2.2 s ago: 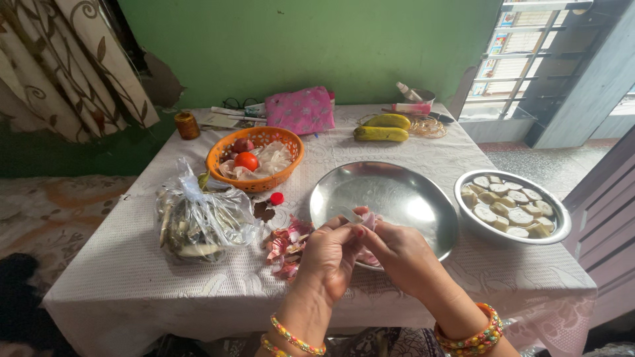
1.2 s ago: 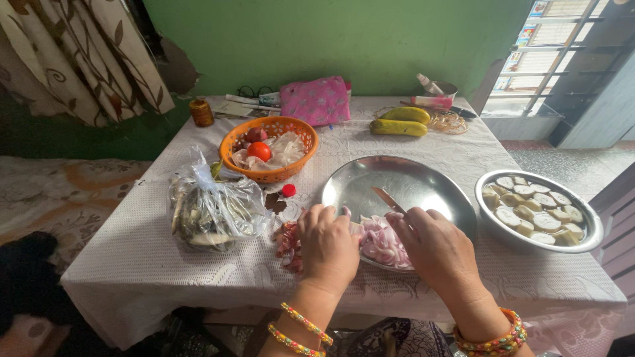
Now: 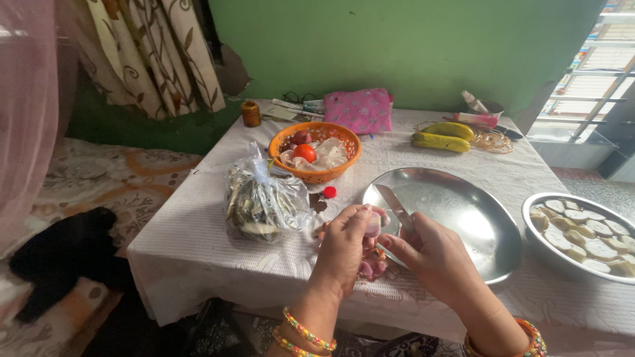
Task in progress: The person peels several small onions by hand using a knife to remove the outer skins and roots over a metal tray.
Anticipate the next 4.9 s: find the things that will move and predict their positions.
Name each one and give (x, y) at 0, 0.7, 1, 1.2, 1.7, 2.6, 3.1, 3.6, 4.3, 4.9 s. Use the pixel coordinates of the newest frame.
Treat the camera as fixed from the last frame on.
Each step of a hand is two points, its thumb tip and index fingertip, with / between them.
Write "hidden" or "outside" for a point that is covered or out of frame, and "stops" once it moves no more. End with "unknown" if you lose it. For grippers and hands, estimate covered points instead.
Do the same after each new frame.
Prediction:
small kitchen knife: (397, 208) (361, 212) (362, 216) (359, 215) (350, 223) (342, 226) (352, 217) (364, 222) (379, 219) (404, 213)
peeled red onion half: (371, 224) (355, 233) (356, 234) (357, 235) (352, 237) (346, 236) (334, 226) (344, 229) (364, 235) (392, 229)
left hand: (363, 209)/(384, 218) (345, 219)/(360, 219) (345, 218)/(362, 220) (343, 221)/(360, 217) (342, 223)/(359, 227) (333, 224)/(343, 220) (327, 213)/(330, 212) (335, 216)/(336, 215) (355, 221)/(361, 220) (382, 236)/(392, 218)
right hand: (385, 241)/(408, 242) (348, 250)/(376, 251) (348, 250)/(378, 250) (349, 250)/(379, 253) (346, 250)/(371, 261) (350, 238)/(351, 267) (362, 242)/(366, 226) (362, 236)/(385, 248) (365, 254)/(390, 254) (394, 244)/(410, 250)

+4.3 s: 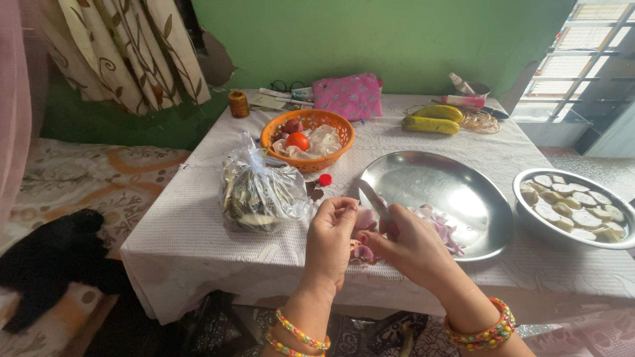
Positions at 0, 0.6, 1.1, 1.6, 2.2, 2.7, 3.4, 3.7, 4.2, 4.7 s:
small kitchen knife: (376, 202) (401, 195) (406, 197) (409, 198) (412, 198) (407, 198) (412, 194) (412, 193) (411, 199) (401, 202)
peeled red onion half: (363, 219) (391, 212) (403, 213) (410, 214) (412, 213) (405, 210) (401, 207) (410, 211) (413, 214) (408, 212)
left hand: (353, 205)/(359, 204) (382, 219)/(390, 200) (396, 218)/(404, 206) (401, 217)/(409, 205) (403, 218)/(410, 205) (403, 215)/(406, 203) (398, 208)/(400, 195) (403, 215)/(410, 201) stops
right hand: (364, 238)/(389, 237) (393, 227)/(408, 232) (406, 225)/(402, 226) (410, 224)/(402, 224) (411, 223)/(405, 229) (414, 215)/(399, 226) (418, 206)/(403, 219) (405, 218)/(404, 221) (408, 221)/(399, 224) (408, 219)/(396, 226)

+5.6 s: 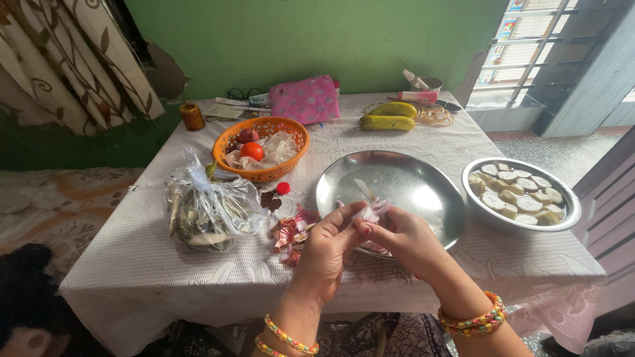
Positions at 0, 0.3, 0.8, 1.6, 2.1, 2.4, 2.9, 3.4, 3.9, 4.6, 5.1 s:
small kitchen knife: (368, 195) (367, 197) (365, 201) (359, 201) (364, 198) (362, 201) (353, 208) (365, 198) (360, 201) (356, 210) (363, 196)
right hand: (362, 225)/(368, 224) (364, 226)/(367, 225) (366, 225)/(358, 228) (367, 217)/(362, 231) (363, 226)/(361, 223) (362, 226)/(360, 228) (365, 221)/(360, 233) (366, 224)/(366, 224) (362, 229)/(369, 235) (367, 222)/(366, 241) (363, 225)/(373, 232)

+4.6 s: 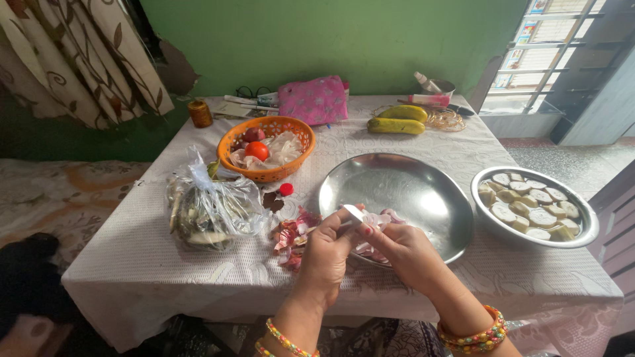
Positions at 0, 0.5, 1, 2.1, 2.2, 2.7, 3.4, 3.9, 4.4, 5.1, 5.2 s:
small kitchen knife: (357, 215) (365, 201) (365, 203) (359, 211) (366, 203) (367, 203) (353, 214) (362, 203) (371, 206) (361, 206) (361, 206)
peeled red onion half: (358, 223) (371, 221) (375, 220) (362, 222) (370, 221) (373, 223) (360, 223) (366, 218) (373, 222) stops
left hand: (363, 225)/(366, 209) (362, 228)/(370, 213) (369, 228)/(377, 213) (366, 224)/(369, 211) (363, 228)/(368, 212) (361, 231)/(370, 215) (364, 227)/(371, 214) (365, 225)/(370, 212) (363, 229)/(373, 213) stops
right hand: (367, 229)/(366, 247) (363, 231)/(374, 238) (367, 232)/(374, 239) (366, 228)/(365, 234) (365, 232)/(372, 229) (364, 234)/(380, 238) (366, 230)/(364, 242) (370, 224)/(369, 237) (364, 233)/(378, 231) (369, 233)/(380, 240) (370, 233)/(376, 238)

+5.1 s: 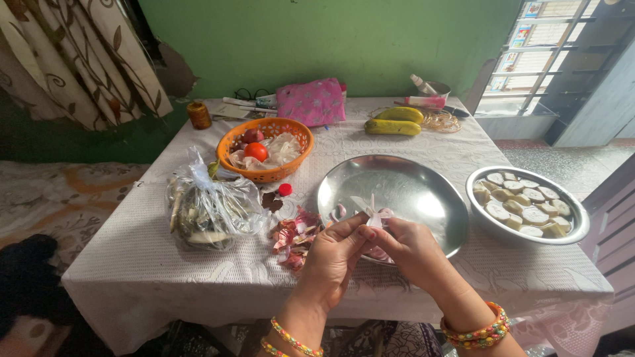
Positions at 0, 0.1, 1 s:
peeled red onion half: (374, 222) (374, 222) (360, 218)
left hand: (365, 226)/(376, 218) (365, 226)/(376, 216) (369, 221)/(364, 212)
right hand: (370, 231)/(380, 239) (371, 231)/(377, 237) (370, 223)/(367, 234)

